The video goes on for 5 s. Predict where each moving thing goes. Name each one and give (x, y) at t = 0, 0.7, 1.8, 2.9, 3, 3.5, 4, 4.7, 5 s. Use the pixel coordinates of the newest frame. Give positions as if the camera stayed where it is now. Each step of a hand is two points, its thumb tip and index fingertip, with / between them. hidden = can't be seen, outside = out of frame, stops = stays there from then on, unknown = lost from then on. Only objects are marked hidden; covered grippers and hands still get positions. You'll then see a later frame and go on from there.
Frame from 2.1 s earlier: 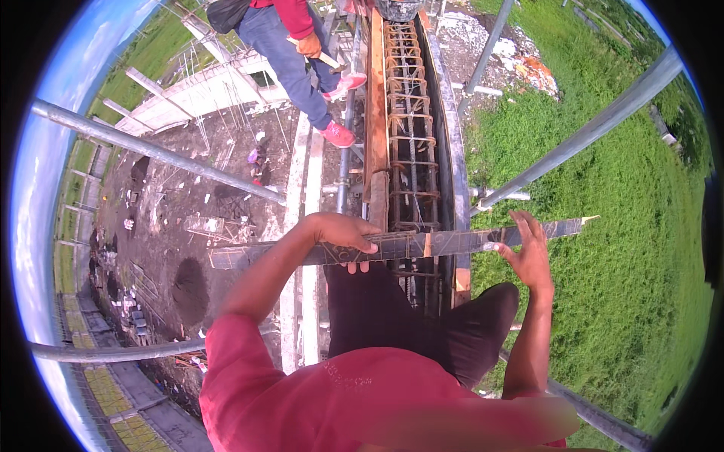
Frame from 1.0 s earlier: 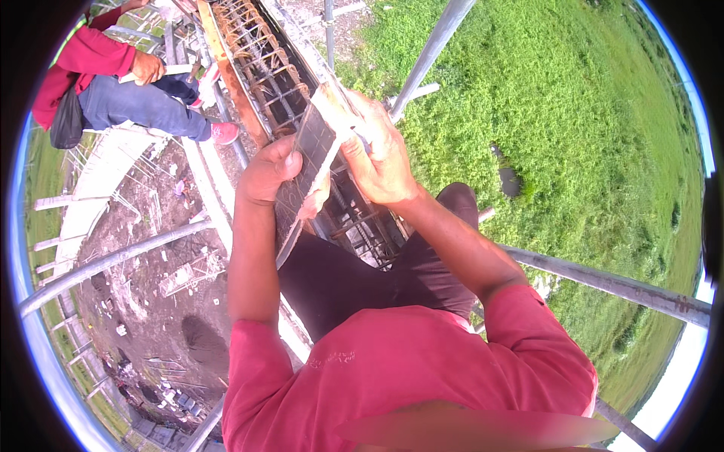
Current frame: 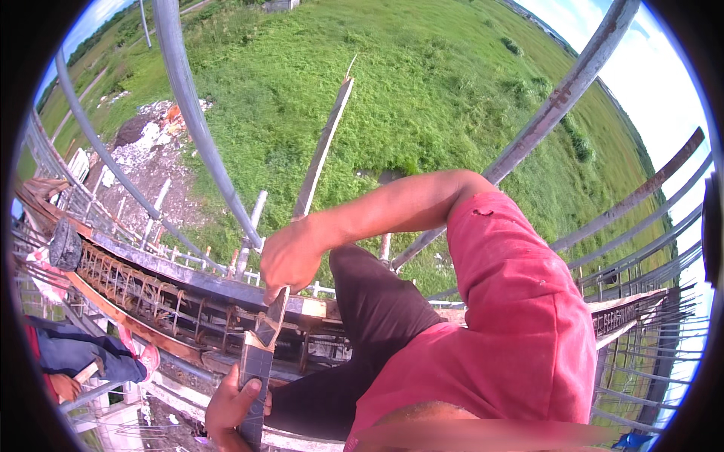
short black plywood strip with yellow print: (253, 386) (281, 382) (222, 430) (183, 448) (183, 445) (220, 396) (252, 294) (225, 317) (224, 320)
long plywood strip with splintered tip: (313, 179) (277, 206) (358, 187) hidden hidden hidden hidden hidden hidden
left hand: (258, 379)/(258, 372) (286, 386)/(292, 372) (199, 420)/(196, 413) outside outside (192, 418)/(191, 408) (204, 345)/(209, 347) (200, 337)/(186, 354) (201, 341)/(189, 355)
right hand: (291, 292)/(275, 298) (242, 279)/(215, 283) (358, 191)/(369, 180) (315, 242)/(312, 230) (292, 262)/(286, 248) (276, 366)/(246, 341) (283, 316)/(282, 287) (262, 334)/(262, 306) (264, 337)/(263, 311)

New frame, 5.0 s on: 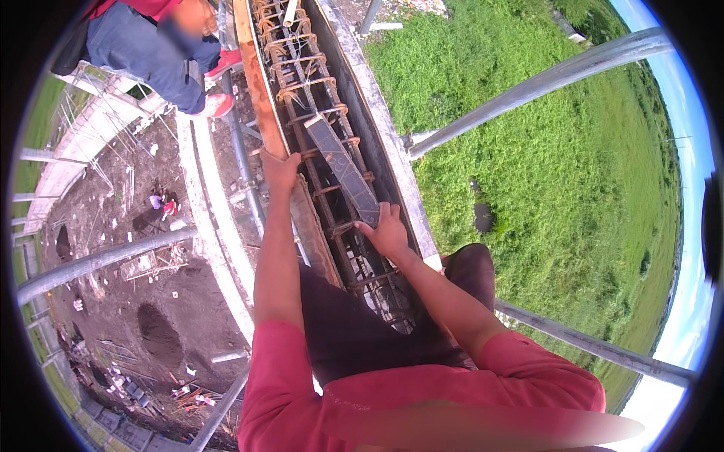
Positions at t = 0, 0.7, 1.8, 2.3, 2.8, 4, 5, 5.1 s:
short black plywood strip with yellow print: (344, 172) (344, 170) (380, 102) (376, 81) (375, 92) (411, 107) (493, 204) (490, 199)
large black formwork panel with timber edge: (262, 79) (253, 88) (269, 127) (275, 133) (280, 138) (258, 98) (247, 101) (250, 117)
left hand: (298, 156)/(266, 148) (288, 162)/(265, 152) (294, 139)/(276, 139) (297, 138)/(275, 137) (292, 138)/(263, 133) (298, 142)/(275, 140) (269, 146)/(256, 149) (273, 146)/(264, 148)
right hand: (358, 226)/(383, 209) (359, 224)/(383, 208) (339, 145)/(337, 131) (339, 136)/(336, 122) (339, 133)/(335, 124) (372, 149)/(379, 136) (449, 242)/(452, 225) (447, 241)/(452, 225)

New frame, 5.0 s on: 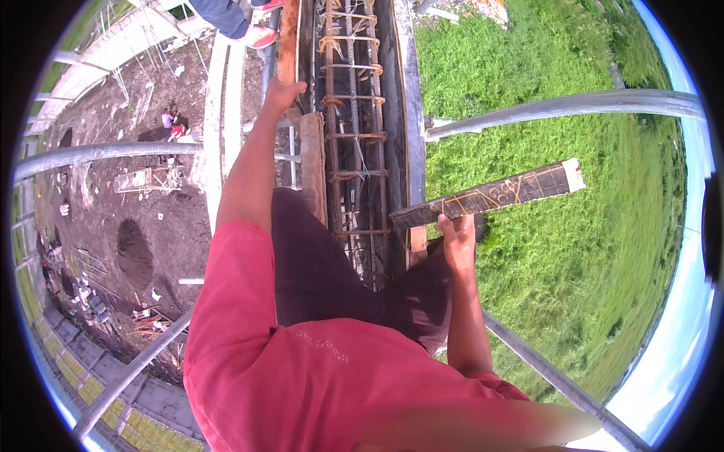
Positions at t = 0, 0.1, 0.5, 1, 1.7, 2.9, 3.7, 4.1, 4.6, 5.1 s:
short black plywood strip with yellow print: (492, 195) (490, 190) (487, 196) (484, 200) (465, 189) (465, 195) (447, 181) (450, 183) (440, 171) (352, 153)
large black formwork panel with timber edge: (293, 36) (291, 51) (294, 31) (289, 36) (301, 6) (284, 20) (257, 66) (253, 82) (249, 149) (239, 207)
left hand: (299, 83)/(285, 83) (302, 85)/(293, 85) (302, 90)/(283, 84) (295, 91)/(289, 94) (299, 90)/(292, 86) (283, 90)/(270, 92) (237, 127)/(231, 125) (230, 156)/(224, 148) (212, 220)/(207, 215) (189, 287)/(186, 268)
right hand: (441, 217)/(449, 203) (440, 215)/(448, 203) (437, 220)/(445, 205) (434, 227)/(443, 213) (425, 224)/(436, 203) (429, 238)/(436, 222) (418, 233)/(422, 219) (423, 237)/(430, 224) (417, 228)/(423, 215) (371, 203)/(375, 184)

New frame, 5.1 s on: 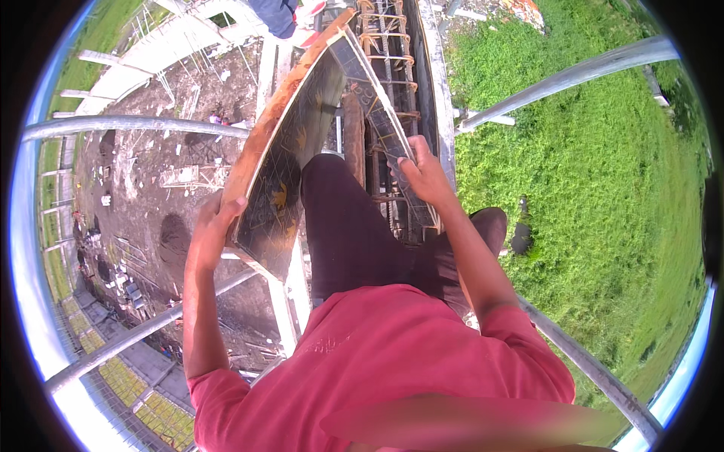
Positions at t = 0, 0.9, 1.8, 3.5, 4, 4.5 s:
short black plywood strip with yellow print: (385, 119) (213, 140) (204, 174) hidden hidden hidden
large black formwork panel with timber edge: (288, 147) (317, 116) (298, 123) (187, 136) (171, 156) (181, 140)
left hand: (236, 202)/(235, 198) (227, 207)/(244, 188) (240, 273)/(258, 268) (167, 304)/(154, 271) (138, 306)/(102, 285) (128, 280)/(87, 265)
right hand: (401, 160)/(406, 146) (276, 191)/(247, 170) (291, 201)/(263, 179) (170, 5)/outside unknown

